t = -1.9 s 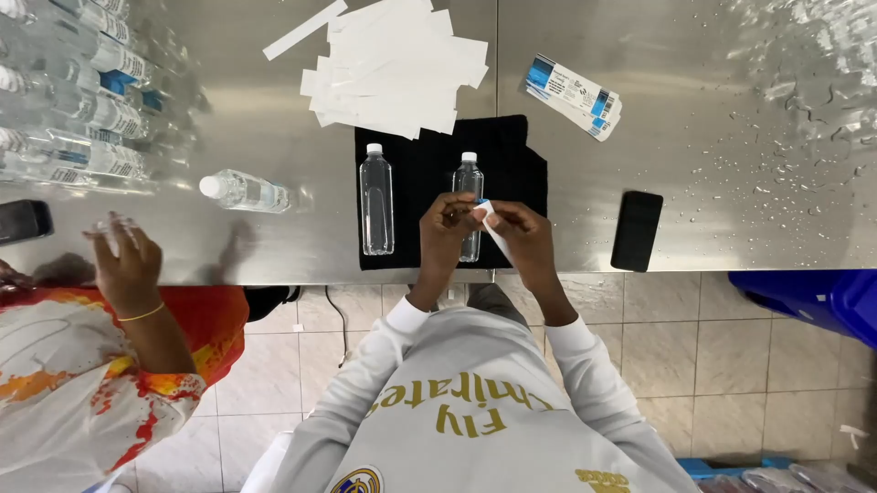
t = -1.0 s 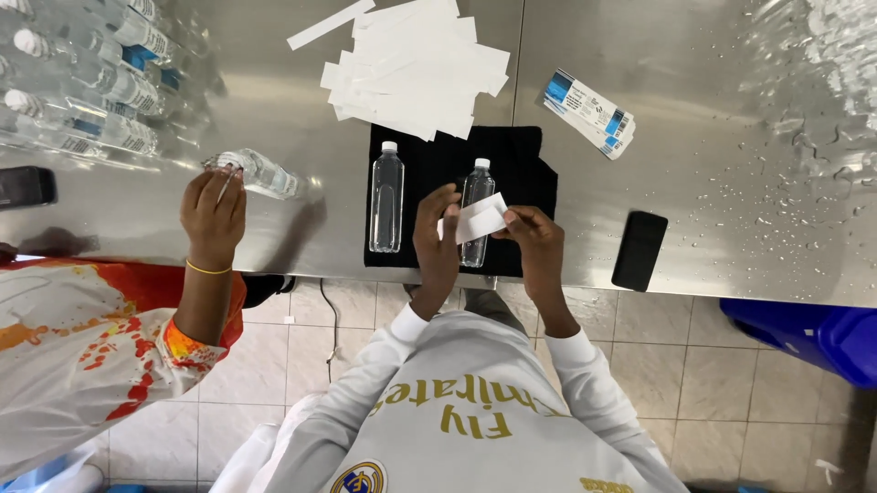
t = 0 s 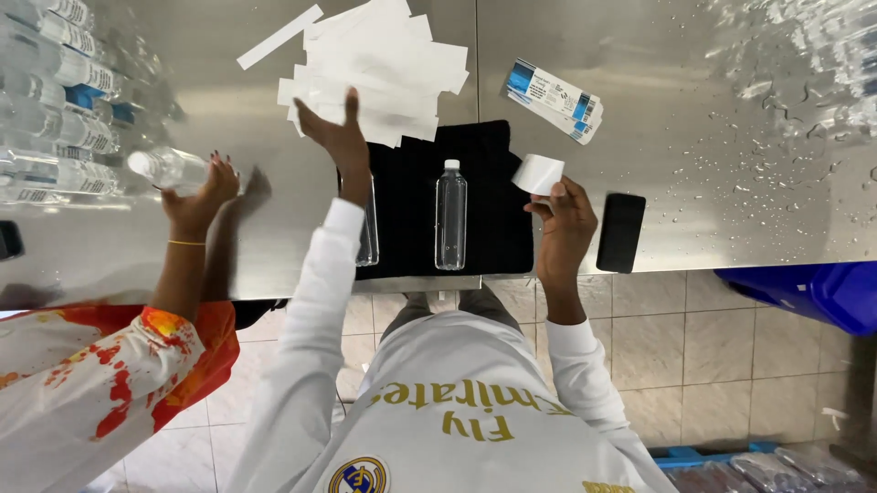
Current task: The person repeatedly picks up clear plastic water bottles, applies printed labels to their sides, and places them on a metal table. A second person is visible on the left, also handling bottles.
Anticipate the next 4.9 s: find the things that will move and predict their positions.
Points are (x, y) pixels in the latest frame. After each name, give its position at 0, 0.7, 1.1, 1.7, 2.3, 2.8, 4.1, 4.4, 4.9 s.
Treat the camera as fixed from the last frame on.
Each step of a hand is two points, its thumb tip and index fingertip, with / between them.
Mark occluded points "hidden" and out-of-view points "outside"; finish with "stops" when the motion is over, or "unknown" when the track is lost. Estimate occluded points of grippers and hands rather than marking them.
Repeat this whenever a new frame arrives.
clear plastic water bottle: (451, 216) (451, 216) (451, 216) (451, 216) (450, 214) (434, 204) (182, 239) stops
blue and white printed label: (539, 174) (452, 239) (450, 248) (448, 247) (444, 240) (427, 232) (211, 237) stops
blue and white printed label: hidden hidden hidden hidden hidden (544, 97) (554, 90) (458, 218) (453, 267)
left hand: (352, 91)/(293, 100) (429, 244)/(430, 241) (425, 244)/(420, 246) (421, 244)/(417, 245) (431, 237)/(426, 241) (411, 232)/(394, 224) (267, 252)/(221, 274) (427, 208)/(413, 189) (442, 234)/(448, 229)
right hand: (557, 184)/(552, 175) (485, 250)/(480, 242) (473, 249)/(477, 246) (469, 246)/(475, 245) (470, 240)/(468, 226) (424, 224)/(427, 211) (563, 121)/(558, 111) (479, 222)/(481, 207) (447, 244)/(450, 225)

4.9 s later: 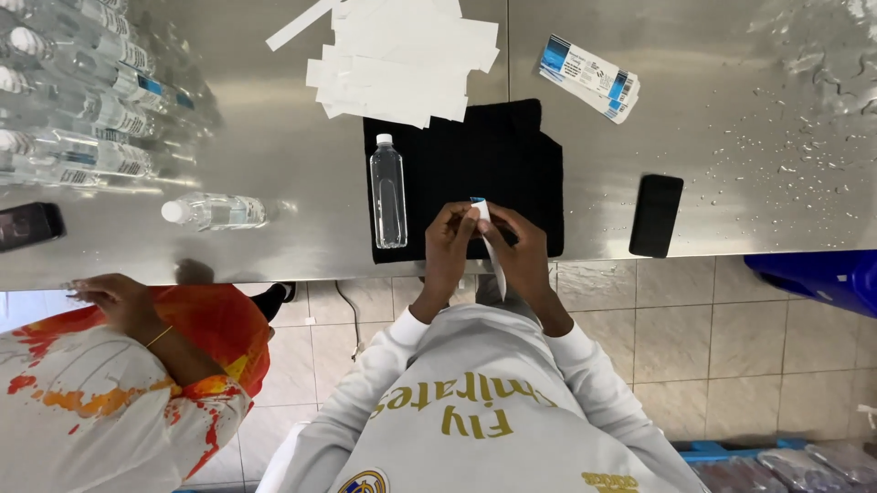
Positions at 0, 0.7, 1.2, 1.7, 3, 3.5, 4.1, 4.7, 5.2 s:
clear plastic water bottle: (388, 193) (388, 193) (388, 193) (388, 193) (388, 193) (388, 193) (388, 193) (381, 189) (367, 207)
blue and white printed label: (488, 241) (440, 223) (484, 219) (504, 199) (382, 220) (384, 228) (384, 226) (373, 215) (367, 234)
left hand: (473, 211)/(478, 206) (419, 181)/(424, 179) (453, 255)/(465, 221) (455, 163)/(467, 169) (364, 219)/(365, 223) (371, 228)/(370, 232) (373, 228)/(373, 234) (372, 220)/(369, 226) (387, 253)/(352, 217)
right hand: (479, 220)/(482, 201) (493, 256)/(484, 257) (504, 213)/(503, 208) (530, 192)/(525, 187) (414, 225)/(417, 228) (415, 232)/(419, 227) (411, 229)/(422, 222) (377, 202)/(389, 202) (373, 247)/(372, 204)

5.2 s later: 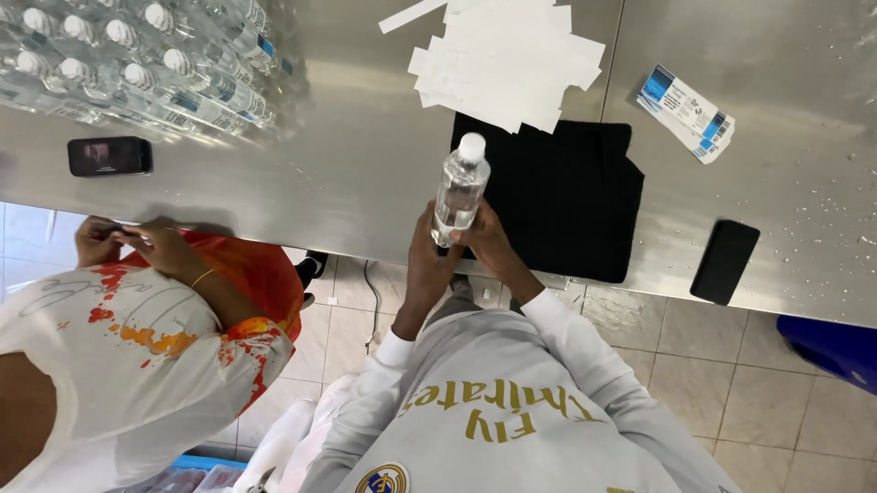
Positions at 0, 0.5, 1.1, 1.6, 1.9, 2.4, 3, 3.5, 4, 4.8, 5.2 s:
clear plastic water bottle: (460, 192) (321, 192) hidden hidden hidden hidden (287, 170) stops
clear plastic water bottle: hidden hidden hidden outside outside outside (512, 216) (453, 189) stops
clear plastic water bottle: hidden hidden hidden outside outside outside (536, 219) (515, 209) (519, 203) (535, 200) (535, 200)
clear plastic water bottle: hidden hidden hidden outside outside outside (567, 227) (595, 214) stops
blue and white printed label: (455, 219) (343, 195) hidden hidden hidden hidden (312, 176) stops
blue and white printed label: hidden hidden (681, 102) (681, 102) (681, 102) (681, 102) (681, 102) (681, 102) (672, 105) (643, 213) (595, 253)
left hand: (463, 242)/(435, 200) (323, 202)/(329, 172) (510, 111)/(496, 83) outside outside outside (539, 221)/(505, 198) (467, 204)/(437, 158) (528, 231)/(507, 180) (603, 204)/(605, 192) (578, 219)/(578, 212)
right hand: (446, 234)/(452, 192) (530, 234)/(538, 194) (867, 219)/outside outside outside outside (545, 229)/(548, 218) (588, 201)/(622, 191) (662, 131)/(664, 112) (621, 219)/(638, 197) (589, 226)/(591, 214)

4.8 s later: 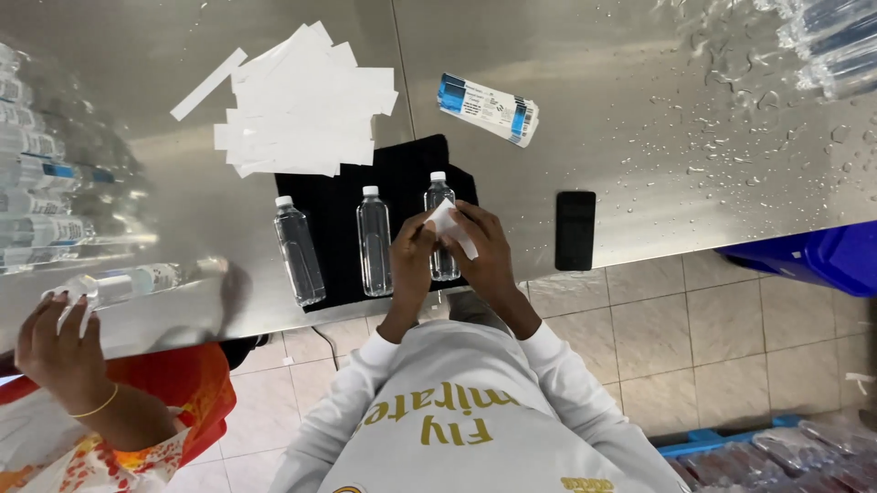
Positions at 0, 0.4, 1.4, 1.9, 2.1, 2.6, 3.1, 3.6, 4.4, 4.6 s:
blue and white printed label: (452, 227) (421, 279) (378, 252) (391, 259) (392, 248) (396, 278) (483, 203) (426, 264) (400, 282) (398, 281)
white backing paper strip: hidden hidden hidden hidden hidden (380, 269) (296, 174) (291, 147) hidden hidden
left hand: (430, 224)/(432, 210) (408, 247)/(410, 238) (340, 224)/(344, 225) (388, 241)/(391, 226) (351, 265)/(369, 243) (380, 246)/(396, 238) (243, 173)/(249, 165) (428, 235)/(429, 214) (398, 262)/(411, 245) (397, 263)/(411, 247)
right hand: (447, 234)/(451, 210) (419, 250)/(422, 236) (428, 291)/(430, 285) (415, 238)/(420, 230) (427, 233)/(430, 226) (402, 260)/(405, 249) (543, 204)/(545, 196) (431, 235)/(435, 216) (419, 255)/(416, 243) (417, 258)/(414, 247)

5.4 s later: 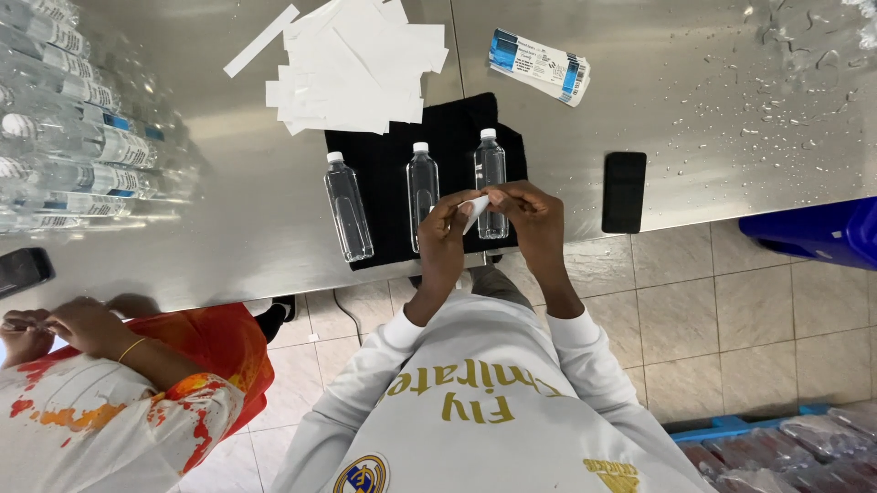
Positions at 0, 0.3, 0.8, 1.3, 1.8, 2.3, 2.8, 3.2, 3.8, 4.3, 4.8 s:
blue and white printed label: (474, 211) (472, 209) (314, 195) (328, 194) (445, 198) (403, 219) (437, 216) (428, 228) (426, 225) (425, 225) (417, 223)
left hand: (466, 205)/(475, 190) (462, 202)/(473, 190) (280, 209)/(284, 201) (327, 193)/(333, 193) (440, 228)/(439, 221) (402, 215)/(395, 212) (408, 235)/(398, 226) (407, 232)/(407, 235) (408, 226)/(406, 226) stops
right hand: (494, 190)/(489, 186) (492, 188)/(487, 187) (474, 57)/(468, 68) (383, 205)/(381, 176) (474, 201)/(480, 193) (469, 228)/(474, 217) (450, 216)/(458, 212) (454, 232)/(456, 231) (443, 223)/(450, 229) (444, 226)/(451, 228) (451, 228)/(452, 209)

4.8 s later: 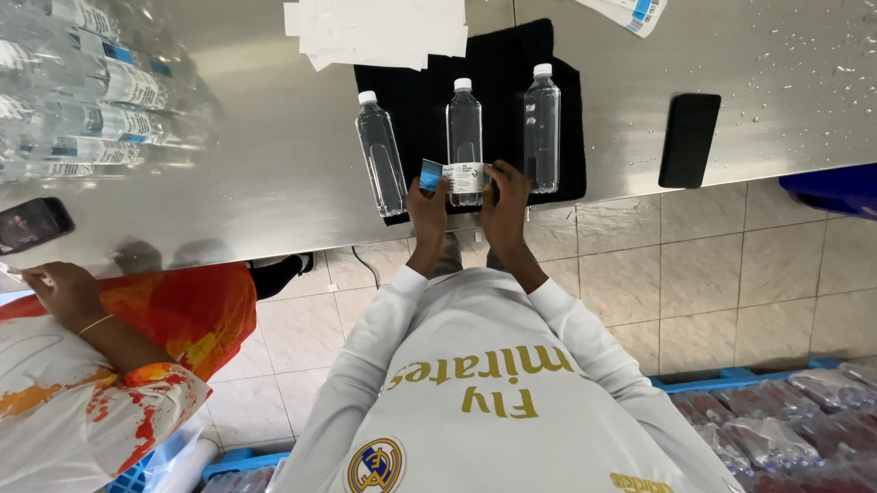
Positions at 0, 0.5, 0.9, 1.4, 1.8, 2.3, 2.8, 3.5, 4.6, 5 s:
clear plastic water bottle: (465, 144) (457, 133) (410, 158) (217, 226) (165, 207) (156, 194) stops
blue and white printed label: (458, 177) (446, 161) (414, 180) (246, 214) (191, 205) (198, 201) (198, 201) (198, 201) hidden hidden
blue and white printed label: hidden outside outside outside outside (558, 74) (508, 128) (519, 163) (503, 156) (529, 115)
left hand: (443, 176)/(440, 186) (438, 163)/(430, 165) (442, 198)/(404, 160) (283, 192)/(241, 209) (212, 195)/(167, 211) (398, 144)/(381, 130) (490, 139)/(500, 131) (492, 153)/(502, 156) (520, 170)/(510, 128) (442, 73)/(467, 72)
right hand: (488, 182)/(491, 161) (448, 150)/(455, 143) (411, 193)/(414, 133) (423, 160)/(418, 119) (624, 9)/outside (581, 80)/(583, 64) (503, 147)/(508, 117) (518, 141)/(516, 136) (506, 157)/(508, 149) (569, 109)/(564, 106)

